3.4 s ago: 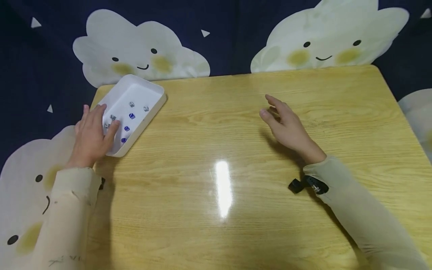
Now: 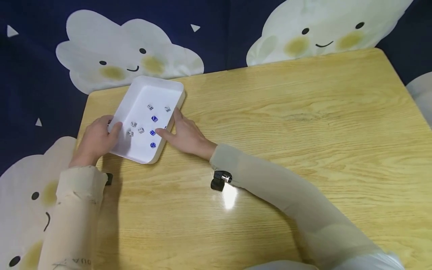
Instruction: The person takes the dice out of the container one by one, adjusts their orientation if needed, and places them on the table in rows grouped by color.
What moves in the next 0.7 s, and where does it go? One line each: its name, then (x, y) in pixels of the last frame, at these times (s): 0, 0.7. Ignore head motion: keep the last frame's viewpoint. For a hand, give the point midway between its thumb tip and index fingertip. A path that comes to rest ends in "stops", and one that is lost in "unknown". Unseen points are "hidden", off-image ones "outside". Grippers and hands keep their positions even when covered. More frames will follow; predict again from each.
white plastic tray: (146, 120) (163, 121)
blue die: (153, 145) (178, 146)
blue die: (153, 133) (174, 134)
blue die: (166, 128) (188, 127)
blue die: (155, 119) (173, 120)
left hand: (118, 119) (134, 128)
right hand: (169, 116) (193, 118)

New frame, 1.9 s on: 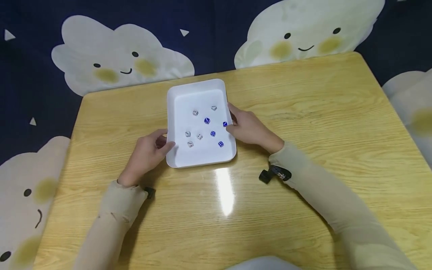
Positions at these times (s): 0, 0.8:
white plastic tray: (200, 123) (214, 122)
blue die: (221, 144) (234, 141)
blue die: (213, 133) (226, 131)
blue die: (225, 124) (238, 121)
blue die: (207, 121) (219, 119)
left hand: (175, 138) (183, 111)
right hand: (231, 114) (244, 111)

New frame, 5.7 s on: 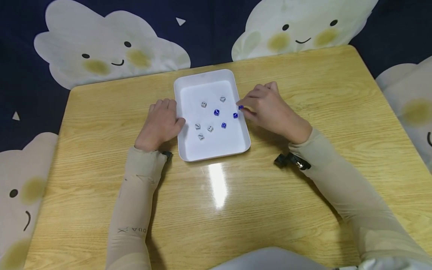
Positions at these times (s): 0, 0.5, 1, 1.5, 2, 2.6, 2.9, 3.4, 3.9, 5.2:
blue die: (241, 107) (251, 97) (252, 101) (250, 104) (249, 104) (250, 104) (250, 104) (250, 104) (250, 104) hidden
blue die: (224, 125) (224, 125) (224, 125) (224, 125) (224, 125) (224, 125) (224, 125) (223, 125) (223, 124) (235, 107)
right hand: (242, 108) (252, 98) (253, 101) (252, 104) (252, 103) (244, 105) (236, 112) (221, 122) (221, 126) (236, 109)

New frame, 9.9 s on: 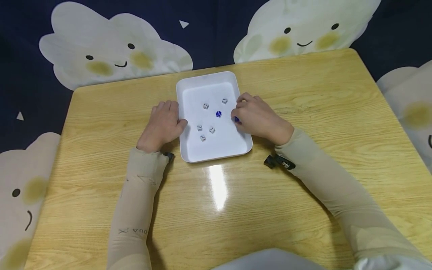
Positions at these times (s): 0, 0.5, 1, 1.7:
blue die: (237, 119) (235, 120) (238, 112) (255, 97)
right hand: (237, 121) (235, 120) (238, 112) (255, 98)

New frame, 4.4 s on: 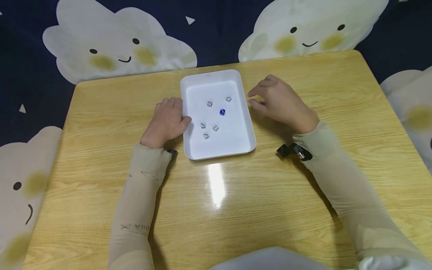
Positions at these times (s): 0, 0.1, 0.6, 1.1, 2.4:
blue die: (222, 112) (222, 112) (222, 112) (222, 112) (231, 109)
right hand: (251, 100) (249, 101) (232, 108) (225, 111) (232, 111)

